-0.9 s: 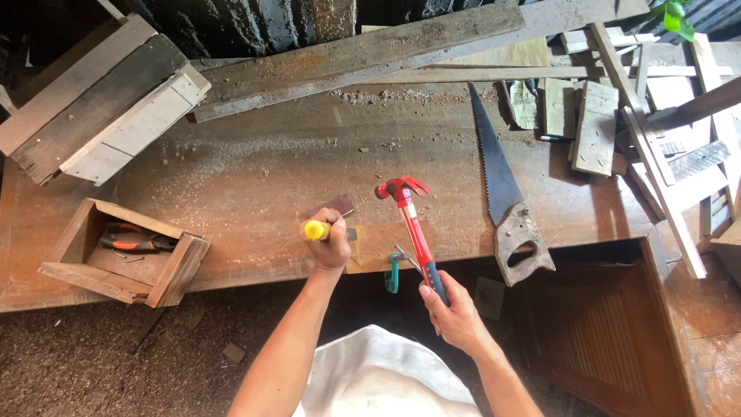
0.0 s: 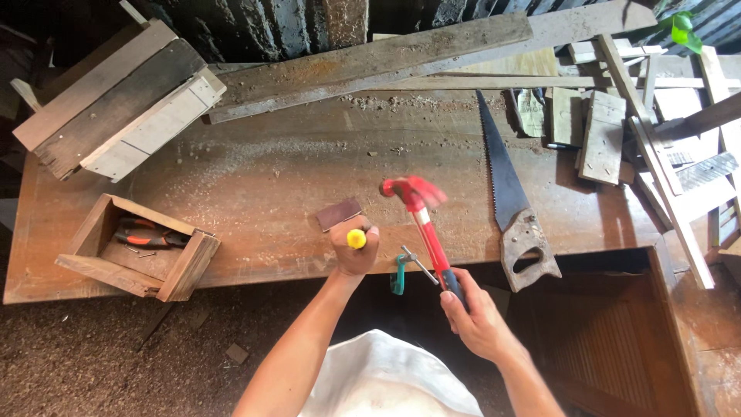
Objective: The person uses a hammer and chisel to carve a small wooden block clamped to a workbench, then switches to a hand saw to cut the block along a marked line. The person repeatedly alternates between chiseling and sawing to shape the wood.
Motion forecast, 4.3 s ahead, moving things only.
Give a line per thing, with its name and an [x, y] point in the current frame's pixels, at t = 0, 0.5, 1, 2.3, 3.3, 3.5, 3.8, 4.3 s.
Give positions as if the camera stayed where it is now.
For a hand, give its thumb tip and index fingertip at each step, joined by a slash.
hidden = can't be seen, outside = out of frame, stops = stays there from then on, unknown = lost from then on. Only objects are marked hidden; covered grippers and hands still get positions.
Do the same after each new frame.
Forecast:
red claw hammer: [431, 235] [460, 260] [423, 259] [426, 228] [461, 234] [437, 240] [433, 253] [431, 274]
yellow-handled chisel: [357, 239] [357, 241] [349, 224] [327, 212] [353, 232] [349, 231] [359, 233] [365, 237]
left hand: [372, 227]/[366, 237] [375, 226]/[371, 232] [378, 217]/[370, 223] [349, 201]/[345, 214] [369, 219]/[363, 230] [368, 219]/[364, 230] [375, 224]/[374, 227] [386, 223]/[380, 230]
right hand: [443, 294]/[440, 277] [473, 307]/[475, 296] [453, 301]/[460, 290] [441, 273]/[444, 274] [476, 287]/[478, 283] [460, 290]/[462, 286] [458, 300]/[461, 286] [458, 319]/[468, 305]

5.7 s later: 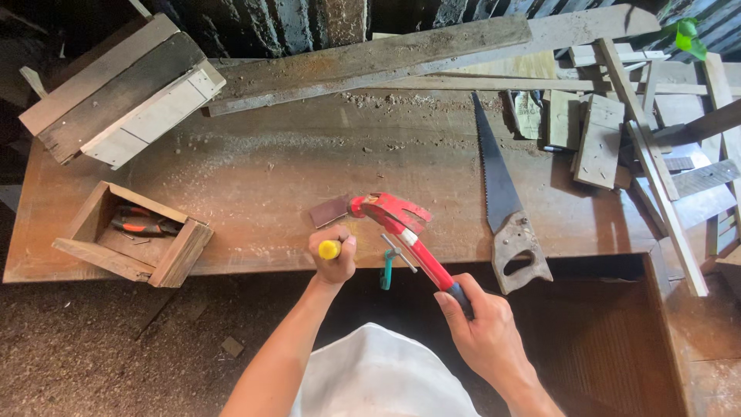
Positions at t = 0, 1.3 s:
red claw hammer: [415, 247] [404, 292]
right hand: [438, 296]/[446, 286] [433, 332]/[445, 318]

